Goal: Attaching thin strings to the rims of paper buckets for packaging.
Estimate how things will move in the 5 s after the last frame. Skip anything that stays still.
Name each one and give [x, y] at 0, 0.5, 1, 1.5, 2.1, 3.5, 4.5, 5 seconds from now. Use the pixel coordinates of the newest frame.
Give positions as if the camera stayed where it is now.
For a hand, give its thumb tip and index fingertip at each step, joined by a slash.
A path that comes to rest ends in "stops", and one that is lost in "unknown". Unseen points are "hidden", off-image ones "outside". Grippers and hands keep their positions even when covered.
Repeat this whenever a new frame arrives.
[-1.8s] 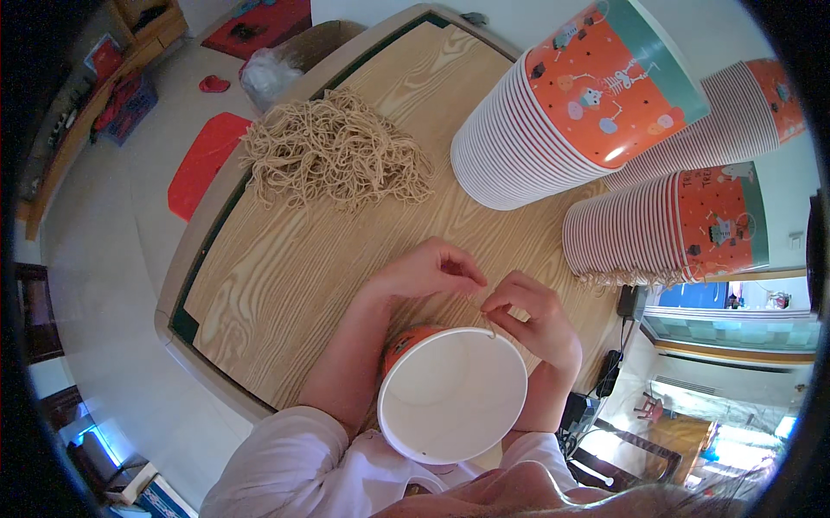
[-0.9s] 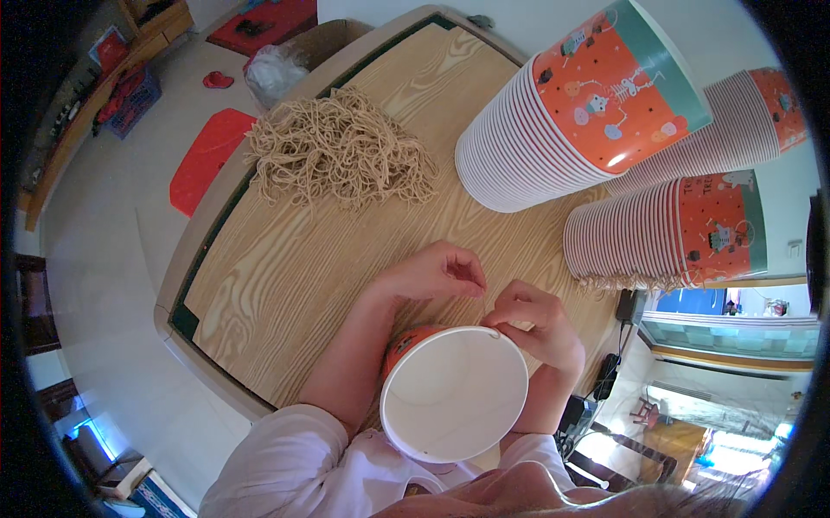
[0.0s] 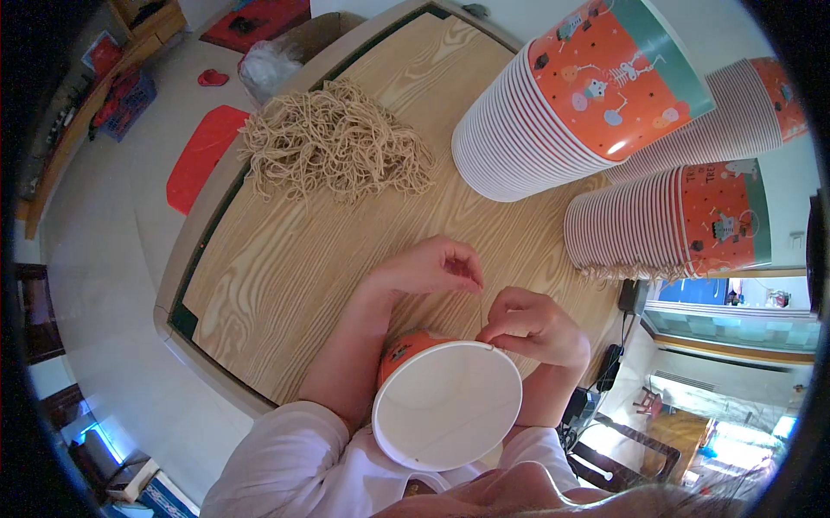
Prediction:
orange and teal paper bucket: [445, 399] [451, 401] [455, 364] [359, 421] [350, 416] [339, 433] [337, 428] [336, 441]
thin tan string: [485, 317] [475, 307] [429, 285] [351, 447] [351, 379] [355, 413] [362, 396] [347, 417]
left hand: [477, 290]/[479, 284] [478, 283]/[487, 274] [379, 235]/[404, 220] [306, 397]/[325, 377] [310, 380]/[297, 372] [342, 402]/[330, 403] [352, 400]/[340, 397] [345, 417]/[333, 410]
right hand: [490, 346]/[484, 338] [482, 342]/[475, 328] [525, 346]/[515, 334] [426, 447]/[426, 436] [396, 388]/[390, 375] [397, 438]/[396, 432] [403, 430]/[413, 417] [390, 417]/[393, 414]

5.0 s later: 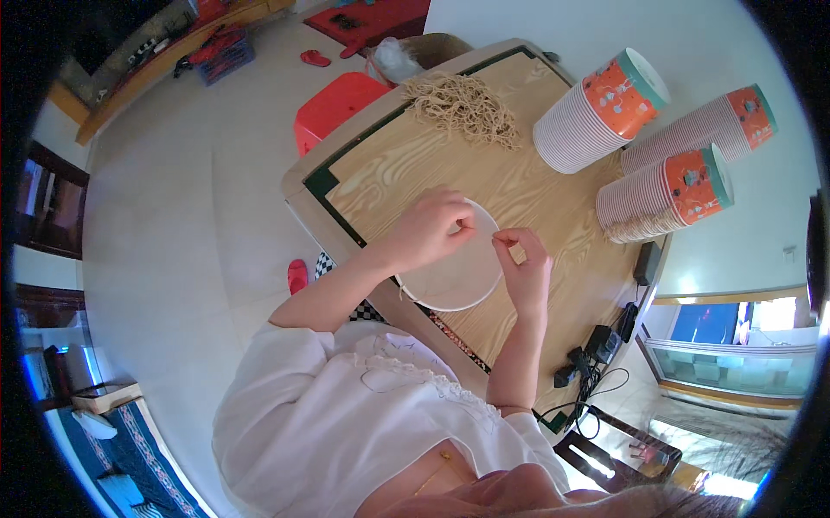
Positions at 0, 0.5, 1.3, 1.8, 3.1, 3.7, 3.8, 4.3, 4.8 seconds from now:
thin tan string: [472, 233] [497, 227] [494, 223] [495, 231] [424, 270] [424, 272] [424, 272] [424, 271] [412, 260]
left hand: [469, 234]/[464, 226] [489, 228]/[488, 223] [485, 225]/[486, 218] [481, 228]/[481, 224] [473, 237]/[468, 237] [476, 236]/[470, 235] [477, 236]/[471, 234] [477, 234]/[474, 231] [470, 216]/[466, 206]
right hand: [497, 244]/[502, 237] [501, 236]/[505, 227] [500, 231]/[505, 226] [494, 245]/[505, 234] [509, 231]/[501, 231] [502, 233]/[497, 230] [500, 234]/[496, 229] [496, 235]/[492, 232] [518, 229]/[515, 228]

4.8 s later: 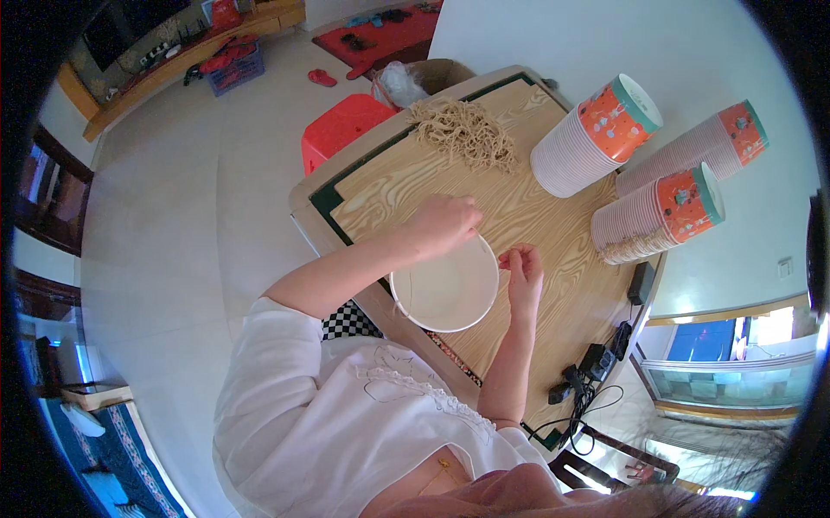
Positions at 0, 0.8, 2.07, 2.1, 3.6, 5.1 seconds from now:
orange and teal paper bucket: [444, 280] [473, 314] [471, 338] stops
thin tan string: [412, 277] [451, 313] [460, 335] [459, 335] [452, 341] [458, 336]
left hand: [469, 236]/[465, 227] [504, 262]/[502, 264] [482, 283]/[495, 280] [482, 283]/[496, 279] [481, 283]/[493, 283] [487, 272]/[489, 274]
right hand: [515, 250]/[511, 249] [514, 244]/[509, 244] [497, 268]/[496, 268] [496, 267]/[495, 267] [500, 285]/[504, 282] [506, 268]/[502, 264]

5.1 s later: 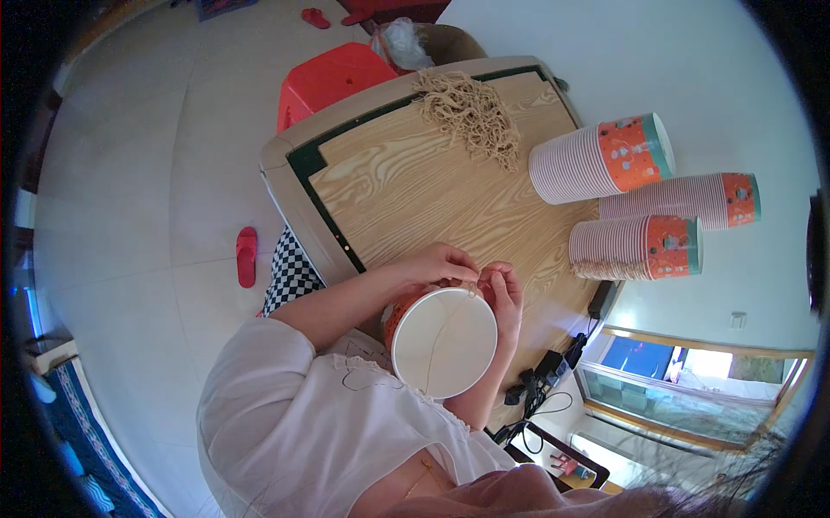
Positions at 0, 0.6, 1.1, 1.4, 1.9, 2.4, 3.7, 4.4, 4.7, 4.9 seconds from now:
left hand: [477, 277]/[477, 278] [476, 278]/[475, 277] [473, 274]/[473, 274] [469, 267]/[469, 269] [464, 258]/[463, 260] [455, 283]/[457, 283] [463, 273]/[463, 268] [467, 287]/[473, 274] stops
right hand: [495, 274]/[490, 268] [480, 282]/[485, 274] [480, 281]/[484, 272] [482, 283]/[485, 276] [480, 299]/[483, 282] [472, 303]/[477, 286] [468, 281]/[476, 266] [474, 283]/[486, 268] stops

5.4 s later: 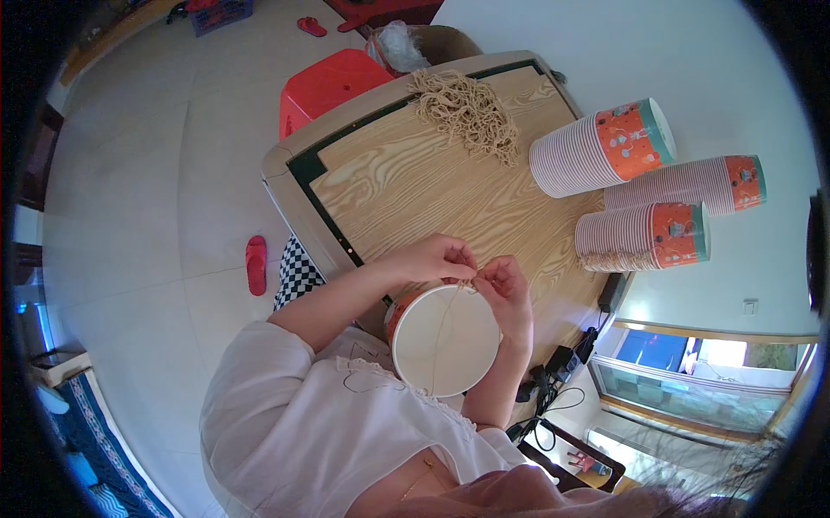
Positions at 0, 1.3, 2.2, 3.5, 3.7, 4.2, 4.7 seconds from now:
orange and teal paper bucket: [444, 338] [447, 337] [446, 335] [447, 328] [454, 323] [454, 333] [458, 346]
thin tan string: [442, 325] [456, 322] [445, 323] [472, 280] [479, 299] [489, 317] [486, 329]
left hand: [470, 276]/[473, 272] [475, 271]/[470, 281] [466, 259]/[469, 262] [465, 259]/[461, 257] [477, 251]/[475, 255] [480, 275]/[477, 262] [478, 298]/[481, 279]
right hand: [477, 279]/[486, 268] [480, 275]/[481, 271] [479, 275]/[482, 265] [475, 296]/[485, 289] [481, 278]/[489, 272] [502, 276]/[507, 269] [499, 280]/[505, 269]

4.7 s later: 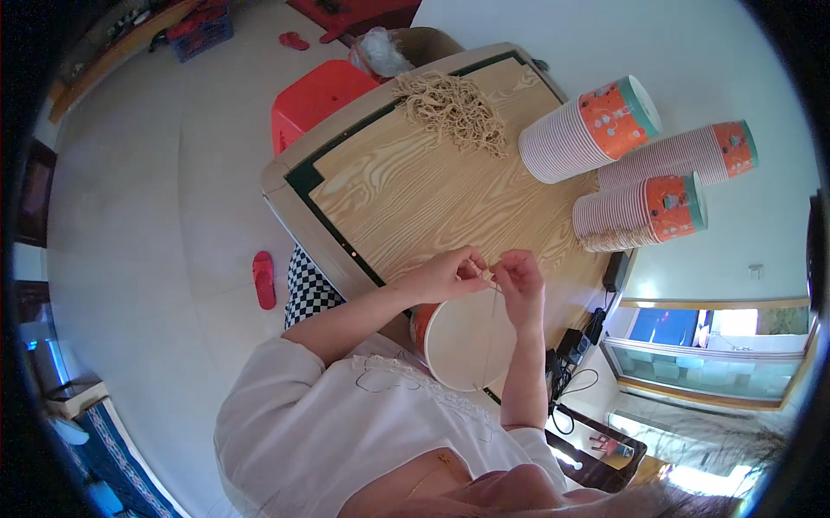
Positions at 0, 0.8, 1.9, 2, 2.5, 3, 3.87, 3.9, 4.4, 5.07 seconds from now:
orange and teal paper bucket: [466, 337] [465, 338] [461, 275] [465, 264] [489, 222] [473, 261] [473, 276] [473, 276] [475, 260] [757, 204]
thin tan string: [492, 317] [494, 317] [440, 224] [440, 214] [488, 219] [483, 241] [480, 279] [480, 279] [480, 248] hidden
left hand: [481, 288]/[482, 269] [470, 283]/[469, 280] [432, 240]/[429, 234] [431, 230]/[430, 219] [450, 237]/[467, 210] [452, 261]/[469, 242] [459, 300]/[477, 287] [459, 299]/[477, 287] [457, 265]/[472, 249] [462, 252]/[462, 227]
right hand: [499, 268]/[504, 257] [504, 275]/[506, 269] [506, 293]/[507, 283] [501, 291]/[503, 275] [512, 278]/[528, 238] [515, 287]/[526, 256] [493, 293]/[500, 285] [493, 293]/[501, 284] [494, 313]/[525, 257] [744, 233]/[770, 245]

